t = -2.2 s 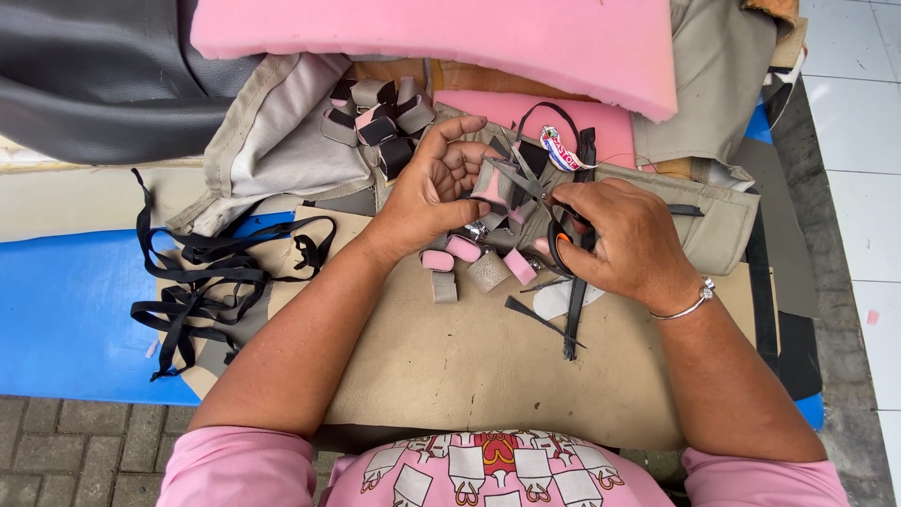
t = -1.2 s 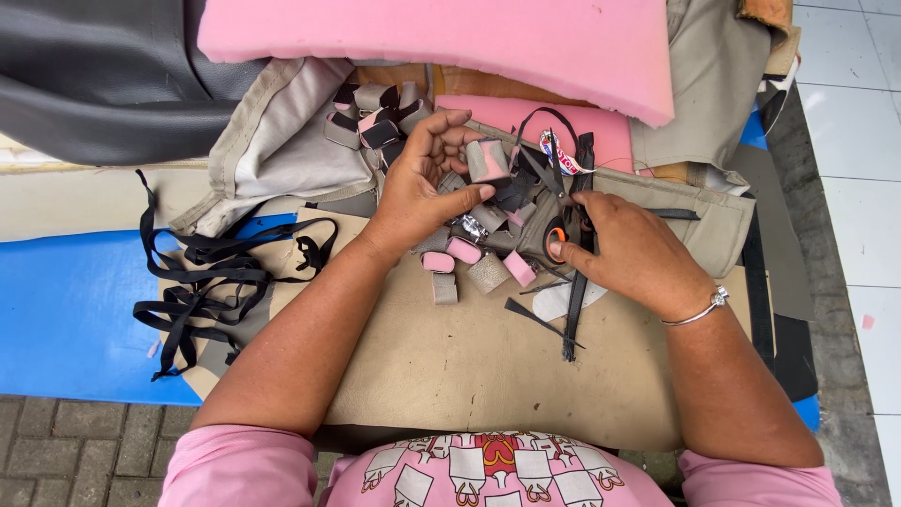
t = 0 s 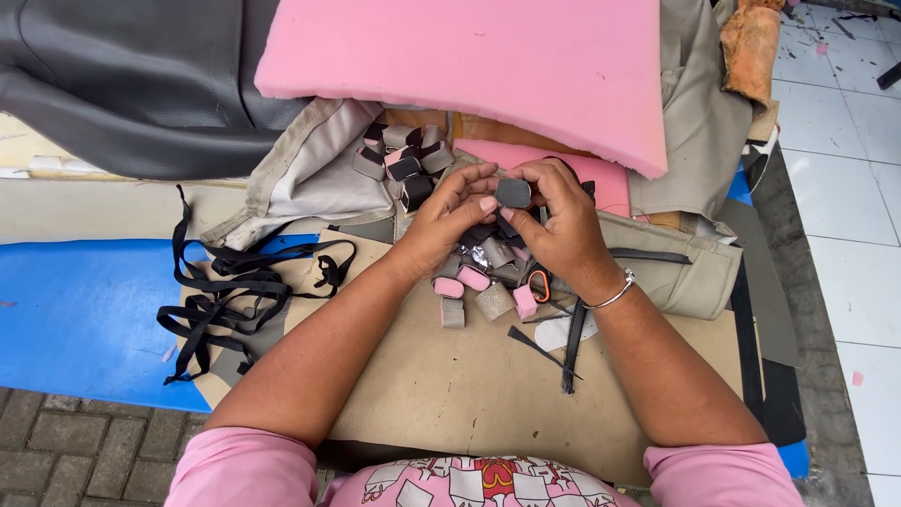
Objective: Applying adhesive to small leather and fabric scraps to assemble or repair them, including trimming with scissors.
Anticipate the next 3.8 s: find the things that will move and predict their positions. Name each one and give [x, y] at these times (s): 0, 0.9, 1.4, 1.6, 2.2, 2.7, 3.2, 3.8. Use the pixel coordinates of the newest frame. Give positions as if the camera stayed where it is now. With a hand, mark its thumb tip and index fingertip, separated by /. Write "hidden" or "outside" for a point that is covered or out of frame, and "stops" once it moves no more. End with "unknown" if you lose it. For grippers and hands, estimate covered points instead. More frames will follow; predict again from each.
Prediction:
glue tube: [566, 196] [566, 196] [566, 196] [566, 196] [566, 196] [566, 196] [573, 188] [550, 186]
pink foam block wrapped in grey leather: [514, 193] [469, 162] [400, 138] stops
pink foam block wrapped in grey leather: hidden hidden [444, 266] [444, 266] hidden hidden [499, 196] [491, 203]
left hand: [492, 202]/[491, 166] [482, 188]/[453, 142] [436, 146]/[413, 117] [476, 216]/[470, 185] [480, 265]/[479, 244] [499, 258]/[501, 231] [474, 176]/[497, 179] [496, 218]/[488, 193]
right hand: [501, 207]/[508, 171] [510, 205]/[521, 150] [541, 192]/[538, 159] [534, 225]/[526, 212] [517, 254]/[518, 233] [596, 208]/[593, 197] [579, 191]/[565, 180] [544, 182]/[546, 167]

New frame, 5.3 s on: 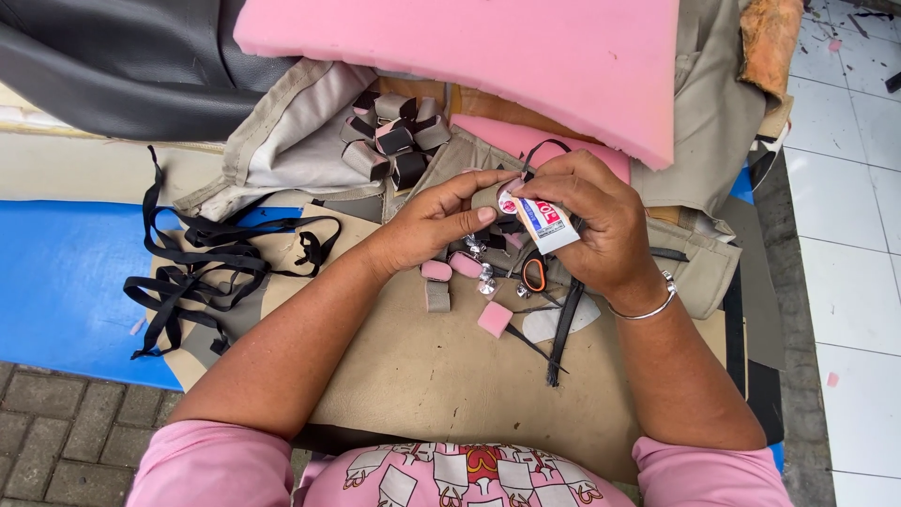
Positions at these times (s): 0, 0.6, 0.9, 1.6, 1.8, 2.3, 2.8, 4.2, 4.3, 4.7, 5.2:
glue tube: [539, 217] [555, 188] [560, 192] [572, 183] [571, 181] [569, 181] [566, 158] [497, 166] [502, 170] [495, 187] [499, 202]
pink foam block wrapped in grey leather: [493, 196] [488, 191] [490, 185] [498, 189] [500, 192] [501, 197] hidden [451, 155] stops
left hand: [495, 212]/[516, 170] [490, 200]/[508, 163] [491, 195]/[508, 160] [493, 203]/[513, 166] [494, 203]/[513, 169] [497, 214]/[516, 176] [500, 228]/[490, 155] [483, 185]/[477, 188] [484, 191]/[476, 193] [488, 205]/[473, 219] [489, 204]/[476, 226]
right hand: [516, 209]/[516, 188] [524, 186]/[526, 169] [536, 182]/[547, 169] [548, 174]/[559, 169] [549, 171]/[560, 168] [552, 167]/[562, 165] [553, 154]/[563, 134] [496, 187]/[500, 184] [492, 197]/[497, 212] [493, 212]/[485, 214] [503, 205]/[503, 221]

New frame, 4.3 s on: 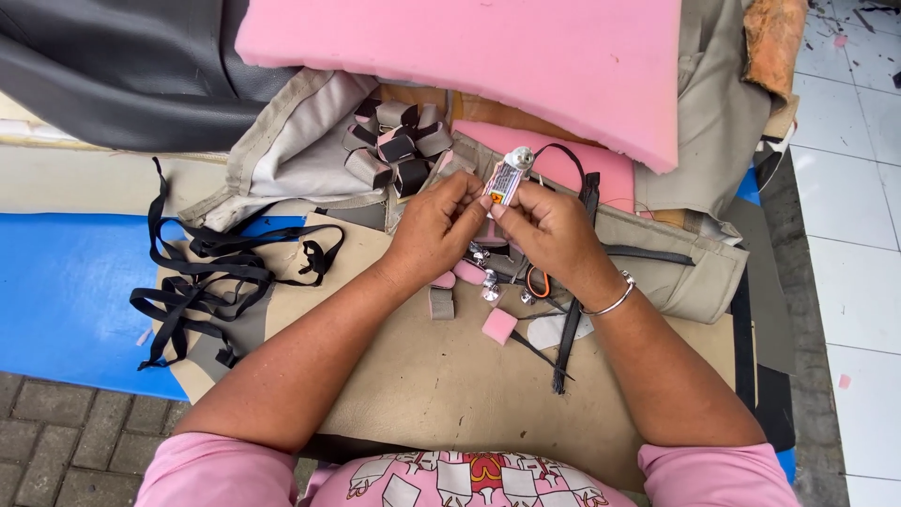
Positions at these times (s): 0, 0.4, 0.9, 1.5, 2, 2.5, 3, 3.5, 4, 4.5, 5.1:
glue tube: [505, 179] [499, 195] [503, 211] [508, 163] [509, 166] [507, 171] [505, 174] [497, 177] [502, 179] [504, 184] [510, 191]
left hand: [487, 200]/[479, 201] [492, 214]/[477, 227] [493, 212]/[480, 235] [494, 175]/[488, 181] [500, 173]/[491, 185] [500, 179]/[488, 187] [495, 174]/[486, 186] [497, 164]/[485, 183] [500, 172]/[488, 189] [501, 176]/[495, 179] [501, 181]/[497, 189]
right hand: [496, 206]/[502, 220] [497, 220]/[489, 222] [507, 213]/[507, 229] [506, 177]/[502, 188] [510, 181]/[504, 186] [509, 177]/[523, 195] [506, 178]/[514, 199] [501, 180]/[503, 192] [505, 183]/[517, 198] [512, 185]/[523, 205] [512, 186]/[518, 204]

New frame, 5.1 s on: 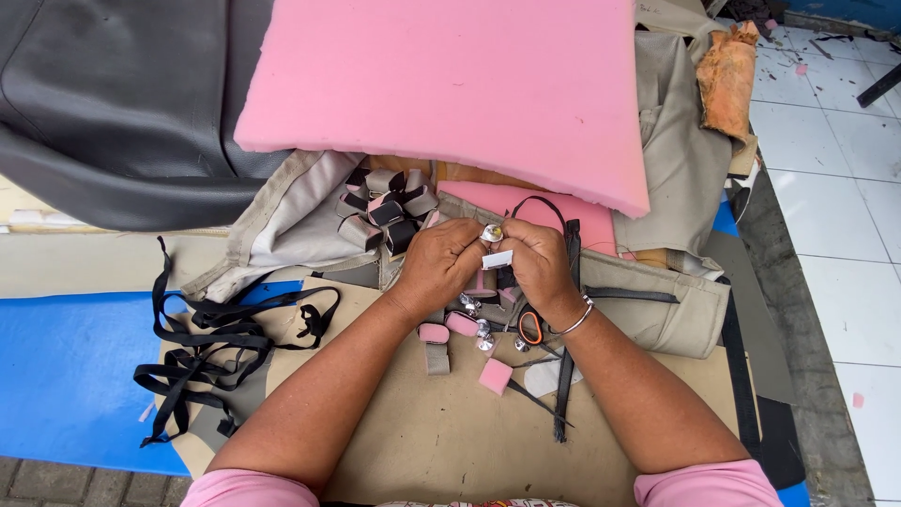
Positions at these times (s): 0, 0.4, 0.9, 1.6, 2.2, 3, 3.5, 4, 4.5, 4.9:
glue tube: [494, 246] [491, 238] [517, 227] [521, 237] [517, 242] [524, 238] [527, 236] [540, 232] [543, 233] [524, 233]
pink foam block wrapped in grey leather: [481, 283] [481, 283] [479, 283] [491, 242] [505, 231] [509, 230] [506, 234] [507, 240] [510, 248] [496, 221]
left hand: [484, 239]/[481, 246] [483, 228]/[483, 233] [470, 299]/[499, 273] [520, 258]/[506, 220] [511, 250]/[511, 207] [522, 251]/[512, 209] [519, 254]/[502, 219] [519, 261]/[502, 223] [522, 272]/[504, 233] [491, 207]/[498, 223]
right hand: [496, 241]/[503, 258] [493, 230]/[489, 222] [528, 219]/[530, 212] [540, 216]/[540, 218] [537, 214]/[528, 215] [537, 210]/[528, 205] [537, 209]/[529, 203] [539, 212]/[533, 201] [546, 207]/[543, 197] [547, 198]/[544, 197]

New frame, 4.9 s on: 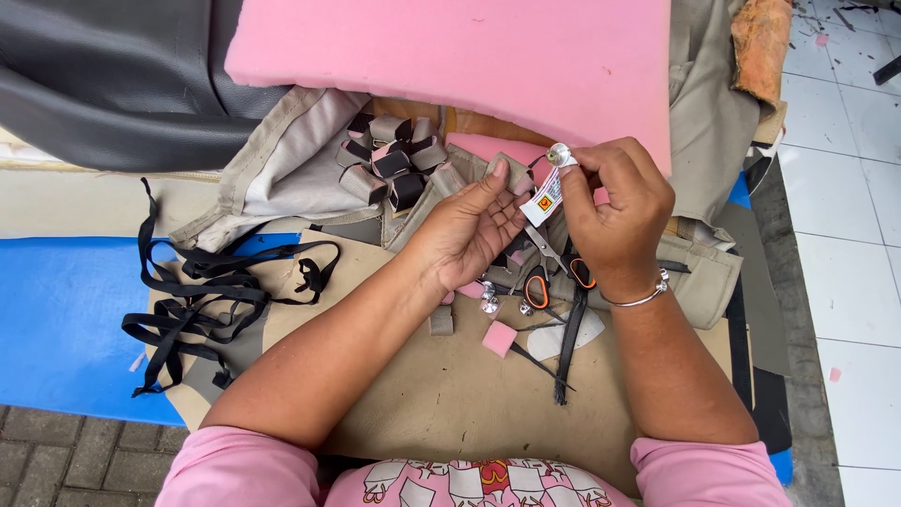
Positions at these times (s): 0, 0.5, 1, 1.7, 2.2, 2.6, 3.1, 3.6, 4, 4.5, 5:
glue tube: [549, 187] [524, 195] [519, 181] [558, 184] [598, 196] [627, 214] stops
pink foam block wrapped in grey leather: [512, 176] [504, 173] [506, 176] [504, 170] [441, 104] [481, 144] [496, 178] [505, 194] [507, 197] [489, 165] [482, 148]
small black leather patch: hidden hidden hidden hidden hidden hidden [525, 191] [520, 193] [520, 199] [494, 161] hidden
left hand: [509, 161]/[513, 179] [490, 152]/[509, 184] [496, 151]/[519, 190] [502, 152]/[502, 178] [471, 129]/[426, 81] [497, 179]/[471, 124] [487, 204]/[501, 160] [505, 218]/[514, 175] [515, 225]/[516, 176] [500, 196]/[490, 118] [463, 131]/[474, 141]
right hand: [573, 152]/[570, 151] [544, 178]/[537, 175] [540, 190]/[530, 171] [568, 153]/[564, 142] [609, 196]/[612, 185] [503, 218]/[508, 223] [546, 184]/[539, 186] [536, 180]/[538, 172] [534, 171]/[527, 178] [540, 200]/[535, 189] [522, 199]/[509, 196]

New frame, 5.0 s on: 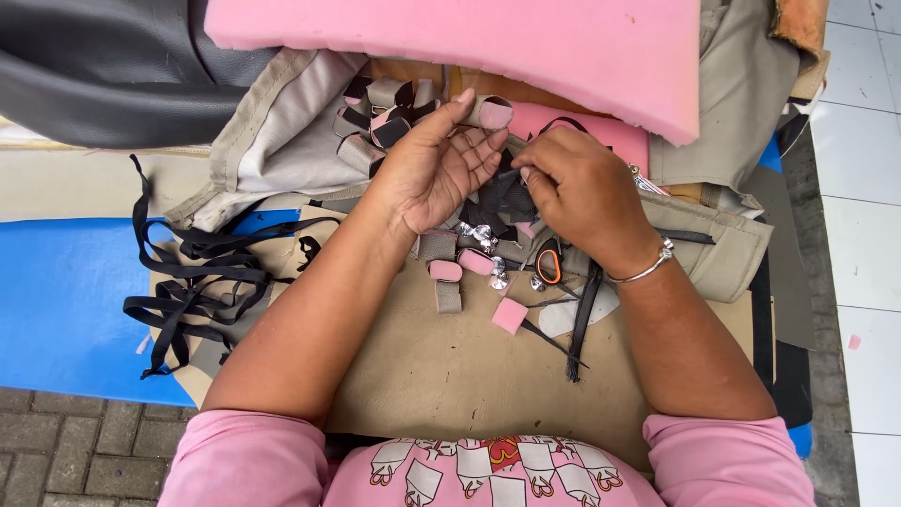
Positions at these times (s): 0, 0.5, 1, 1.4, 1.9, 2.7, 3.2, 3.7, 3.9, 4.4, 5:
scissors with orange and black handles: [549, 256] [549, 256] [549, 256] [549, 256] [549, 256] [549, 256] [549, 256] [561, 223] [567, 224] [588, 210] [572, 196]
pink foam block wrapped in grey leather: [489, 113] [510, 140] [508, 137] [505, 134] [502, 134] [517, 124] [495, 118] [480, 101] [488, 102] [510, 126] [544, 167]
small black leather patch: hidden hidden hidden hidden hidden [526, 135] [510, 138] [481, 101] [481, 97] [504, 127] [538, 174]
small black leather patch: hidden [519, 130] [515, 132] [512, 129] [511, 113] [511, 104] [497, 90] hidden hidden hidden hidden
left hand: [468, 94]/[480, 105] [502, 120]/[523, 149] [500, 112]/[520, 140] [492, 109]/[515, 142] [484, 99]/[523, 135] [535, 146]/[520, 114] [503, 143]/[495, 82] [476, 113]/[470, 85] [480, 104]/[475, 108] [501, 131]/[510, 112] [536, 178]/[550, 140]
right hand: [533, 169]/[519, 166] [538, 140]/[529, 134] [530, 146]/[520, 141] [538, 160]/[532, 113] [502, 164]/[514, 116] [531, 153]/[547, 101] [549, 138]/[561, 95] [549, 261]/[587, 236] [562, 262]/[582, 224] [579, 244]/[572, 200] [565, 231]/[562, 194]

